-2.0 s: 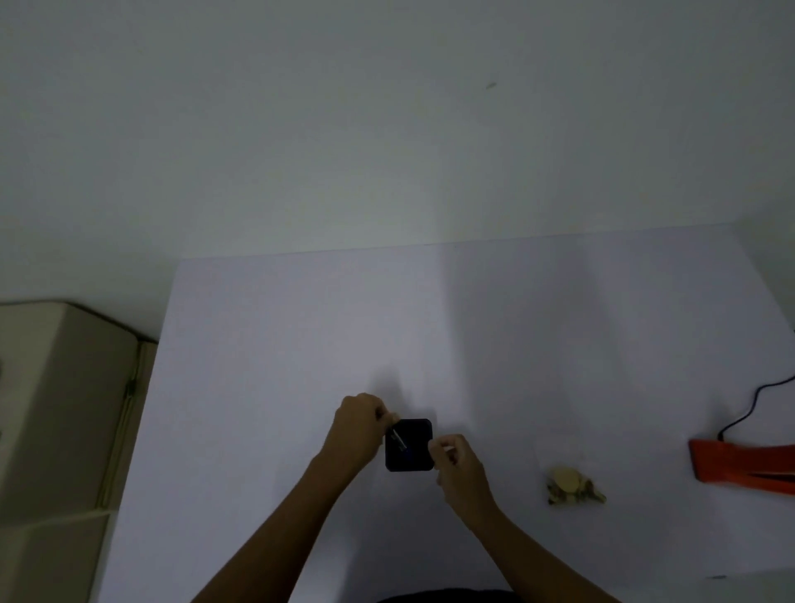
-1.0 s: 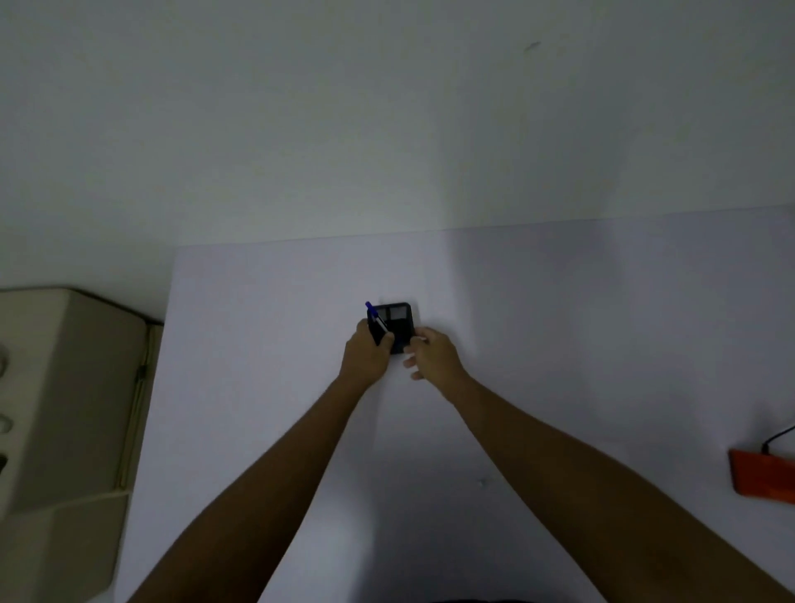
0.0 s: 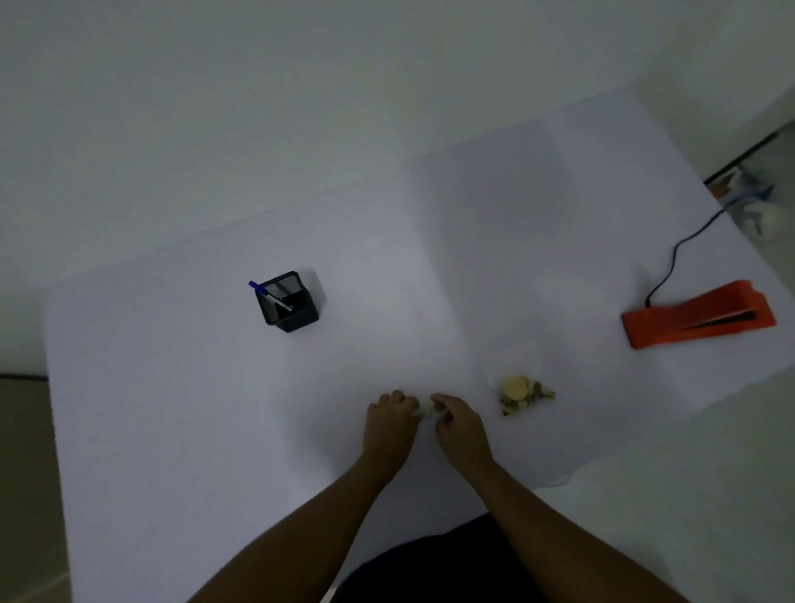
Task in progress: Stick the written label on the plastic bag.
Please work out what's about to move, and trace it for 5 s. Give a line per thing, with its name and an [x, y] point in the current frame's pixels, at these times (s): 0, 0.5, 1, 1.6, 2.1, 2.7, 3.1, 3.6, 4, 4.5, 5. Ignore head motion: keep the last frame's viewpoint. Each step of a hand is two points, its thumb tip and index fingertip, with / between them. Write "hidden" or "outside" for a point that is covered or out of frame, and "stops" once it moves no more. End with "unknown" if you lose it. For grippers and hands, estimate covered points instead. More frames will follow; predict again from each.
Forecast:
small white label: [429, 412] [423, 404] [416, 363] [384, 388] [369, 424] [369, 402] [312, 398] [340, 429] [401, 392] [476, 385] [518, 372]
white label backing paper: hidden hidden hidden hidden hidden [385, 358] [393, 401] [392, 423] stops
left hand: [413, 412]/[415, 409] [426, 411]/[420, 423] [418, 360]/[430, 366] [374, 385]/[406, 370] [358, 420]/[381, 397] [370, 407]/[383, 380] [293, 401]/[313, 399] [336, 427]/[353, 439] [411, 412]/[405, 392] [459, 405]/[476, 388] [516, 375]/[516, 386]
right hand: [444, 418]/[436, 398] [428, 408]/[426, 401] [432, 366]/[422, 361] [440, 418]/[396, 378] [415, 459]/[382, 420] [392, 397]/[376, 393] [402, 415]/[398, 410] [421, 423]/[421, 423] [415, 399]/[397, 399] [481, 389]/[478, 387] [529, 373]/[525, 371]

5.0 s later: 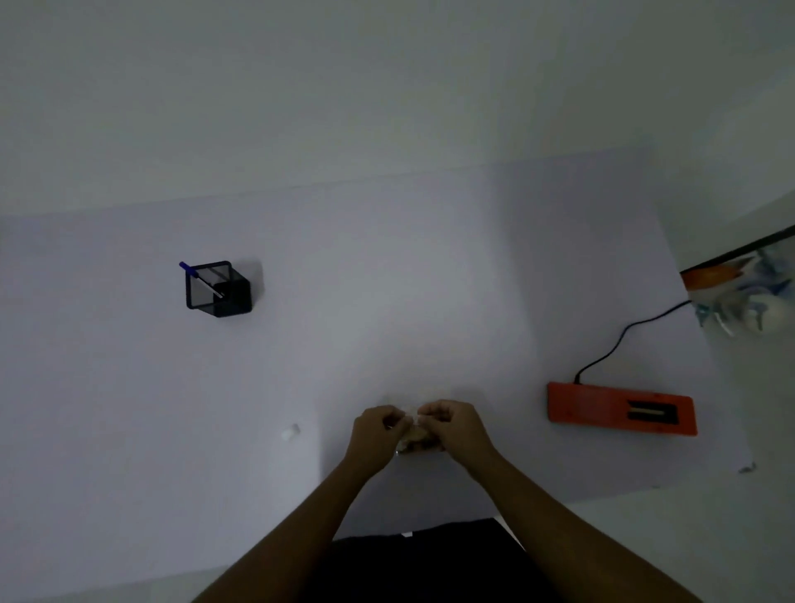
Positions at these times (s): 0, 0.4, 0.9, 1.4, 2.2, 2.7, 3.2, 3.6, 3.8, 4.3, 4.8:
small white label: [414, 416] [423, 408] [422, 408] [423, 408] [418, 406] [423, 405] [425, 402] [420, 402] [419, 402] [418, 400] [414, 397]
clear plastic bag of snacks: [419, 438] [419, 438] [422, 428] [419, 426] [419, 427] [419, 427] [421, 418] stops
left hand: [410, 419]/[407, 430] [416, 408]/[413, 423] [405, 408]/[390, 405] [400, 411]/[387, 401] [418, 407]/[386, 394] [413, 409]/[391, 395] [413, 403]/[395, 389] [403, 405]/[390, 389] stops
right hand: [422, 421]/[421, 418] [424, 409]/[428, 409] [426, 406]/[425, 406] [423, 409]/[424, 408] [419, 406]/[421, 406] [414, 408]/[429, 388] [416, 402]/[436, 373] [417, 403]/[423, 391] [428, 399]/[425, 391] [423, 404]/[426, 393] [420, 398]/[423, 395]

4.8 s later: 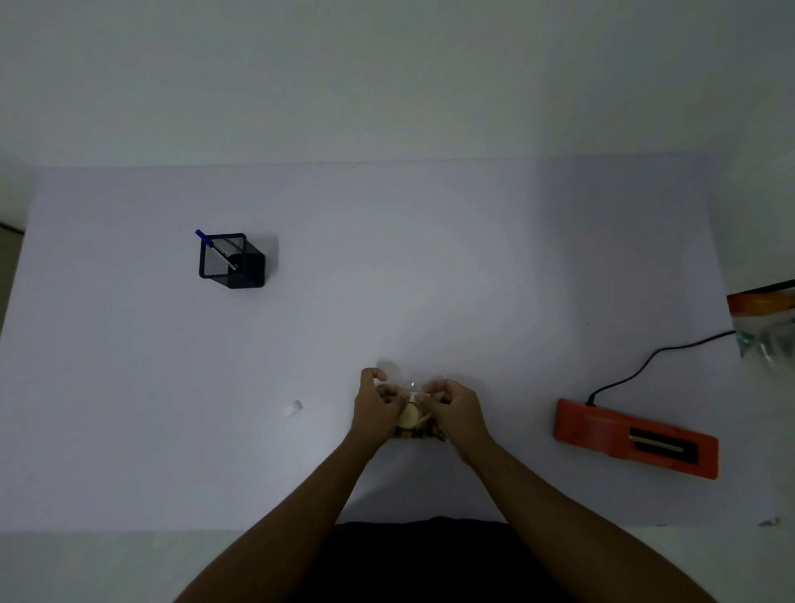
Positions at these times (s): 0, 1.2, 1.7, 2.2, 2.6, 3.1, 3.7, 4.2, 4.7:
small white label: [414, 395] [371, 364] [378, 260] [383, 251] stops
clear plastic bag of snacks: [415, 413] [374, 377] [380, 273] [385, 263] stops
orange heat sealer: [636, 439] [636, 439] [636, 439] [636, 439] [636, 439] [636, 439] [655, 445] [648, 341] [626, 250]
left hand: [401, 397]/[387, 379] [360, 384]/[359, 383] [366, 280]/[357, 279] [376, 273]/[357, 264] [374, 279]/[361, 275] [499, 415]/[483, 389] [643, 434]/[609, 432] [642, 325]/[601, 331] [614, 222]/[577, 241]
right hand: [420, 397]/[423, 394] [397, 363]/[400, 358] [399, 276]/[405, 263] [407, 264]/[412, 251] [410, 273]/[417, 266] [504, 434]/[499, 425] [722, 473]/[714, 468] [711, 362]/[701, 351] [690, 264]/[676, 262]

